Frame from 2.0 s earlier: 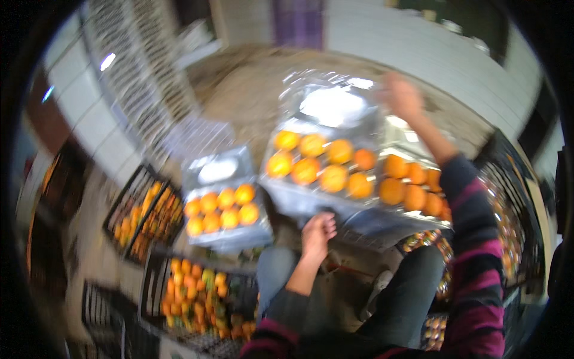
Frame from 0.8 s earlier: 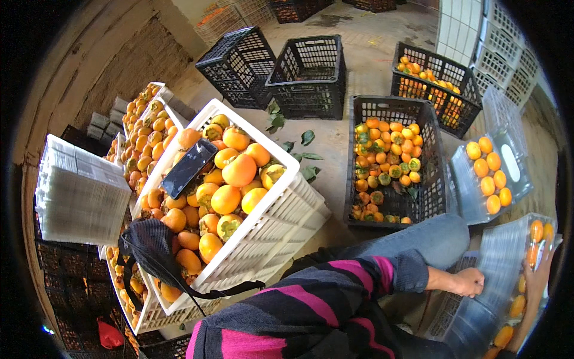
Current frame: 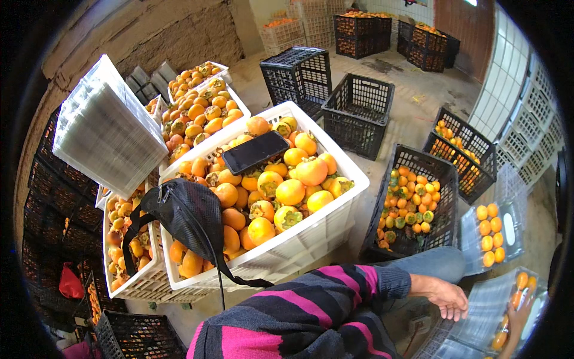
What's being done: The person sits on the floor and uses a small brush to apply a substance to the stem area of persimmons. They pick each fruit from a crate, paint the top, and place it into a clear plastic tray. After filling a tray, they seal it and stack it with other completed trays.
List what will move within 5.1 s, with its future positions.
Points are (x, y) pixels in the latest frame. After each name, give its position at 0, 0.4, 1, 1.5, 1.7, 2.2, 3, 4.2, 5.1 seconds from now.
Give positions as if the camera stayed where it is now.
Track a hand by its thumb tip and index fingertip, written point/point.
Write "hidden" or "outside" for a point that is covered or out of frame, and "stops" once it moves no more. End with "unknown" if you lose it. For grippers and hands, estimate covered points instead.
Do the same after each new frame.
clear plastic clamshell of yellow-orange persimmons: (516, 308) (515, 306) (514, 307) (515, 308) (513, 309) (514, 306) (516, 297) (512, 311) (509, 319)
left hand: (465, 307)/(461, 316) (463, 303)/(461, 311) (463, 306)/(460, 315) (462, 311)/(458, 319) (458, 312)/(454, 320) (477, 302)/(471, 313) (505, 286)/(494, 295) (500, 300)/(493, 305) (497, 307)/(493, 308)
right hand: (514, 310)/(532, 288) (513, 306)/(532, 285) (513, 306)/(533, 285) (513, 308)/(533, 288) (511, 308)/(531, 286) (504, 303)/(527, 285) (523, 286)/(527, 288) (524, 296)/(520, 314) (521, 302)/(514, 313)

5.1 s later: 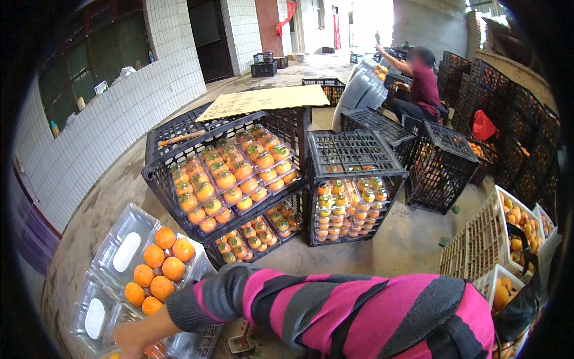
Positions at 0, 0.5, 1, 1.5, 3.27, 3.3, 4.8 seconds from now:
clear plastic clamshell of yellow-orange persimmons: (139, 350) (141, 344) (223, 297) (304, 292) (292, 272) (292, 267) (300, 200)
left hand: (152, 353)/(154, 348) (153, 349)/(153, 345) (209, 319)/(205, 309) (283, 287)/(284, 286) (217, 325)/(223, 320) (212, 327)/(217, 322) (227, 334)/(226, 333)
right hand: outside/(132, 351) (159, 355)/(159, 347) (260, 250)/(249, 295) (313, 234)/(305, 236) (328, 239)/(309, 245) (329, 234)/(309, 239) (331, 190)/(323, 182)

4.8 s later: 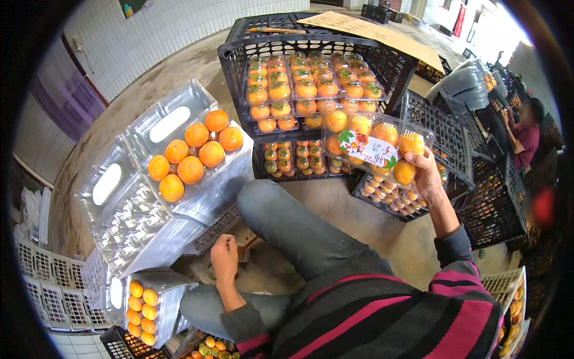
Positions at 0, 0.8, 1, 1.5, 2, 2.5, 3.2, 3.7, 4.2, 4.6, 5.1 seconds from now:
clear plastic clamshell of yellow-orange persimmons: (375, 146) (358, 165) (357, 159) (296, 230) (309, 247) (307, 246) (309, 242) (337, 163) (301, 154) (276, 159) (277, 158)
left hand: (232, 239)/(232, 238) (232, 240)/(230, 239) (231, 236)/(234, 235) (244, 252)/(251, 232) (265, 258)/(270, 241) (265, 260)/(271, 242) (264, 258)/(270, 240) (200, 251)/(209, 233) (207, 248)/(212, 237) (208, 251)/(214, 242) (216, 247)/(221, 238)
right hand: (409, 155)/(404, 142) (394, 177)/(388, 161) (394, 177)/(387, 155) (334, 220)/(323, 217) (368, 104)/(365, 79) (358, 92)/(355, 77) (353, 243)/(335, 233) (390, 174)/(378, 157) (318, 166)/(311, 153) (273, 175)/(267, 162) (293, 168)/(292, 160)

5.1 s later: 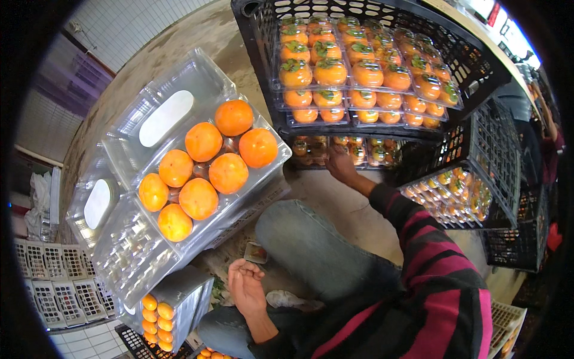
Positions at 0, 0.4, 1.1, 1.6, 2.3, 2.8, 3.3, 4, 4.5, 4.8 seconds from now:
clear plastic clamshell of deep orange persimmons: (205, 170) (205, 170) (205, 170) (203, 171) (193, 186) (189, 181) (194, 175) (211, 181) (289, 245) (335, 257)
left hand: (236, 274)/(241, 261) (238, 268)/(242, 256) (197, 249)/(208, 238) (195, 250)/(207, 240) (192, 250)/(202, 238) (215, 231)/(230, 223) (221, 194)/(248, 189) (231, 207)/(243, 195) (256, 270)/(261, 265) (305, 269)/(309, 267)
right hand: (326, 160)/(325, 149) (340, 211)/(336, 206) (168, 97)/(162, 88) (159, 91)/(155, 80) (132, 120)/(149, 95) (200, 170)/(181, 133) (172, 154)/(188, 127) (170, 195)/(200, 150) (360, 207)/(319, 224) (388, 189)/(355, 205)

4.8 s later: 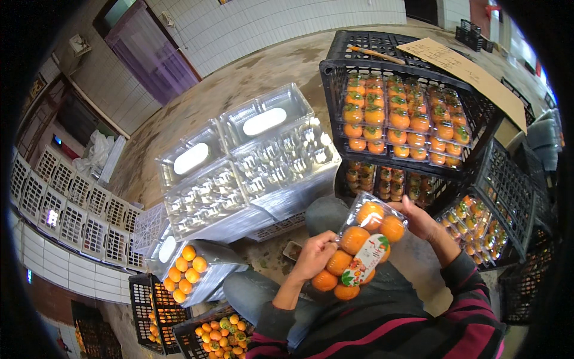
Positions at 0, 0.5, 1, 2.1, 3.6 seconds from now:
clear plastic clamshell of deep orange persimmons: (359, 250) (370, 270) (366, 275) (357, 275) (367, 96)
left hand: (334, 245)/(338, 245) (325, 267)/(325, 254) (315, 272)/(317, 270) (302, 273)/(315, 271) (282, 249)/(293, 244)
right hand: (404, 196)/(381, 209) (403, 226)/(401, 228) (408, 233)/(400, 234) (401, 264)/(386, 258) (343, 111)/(350, 84)

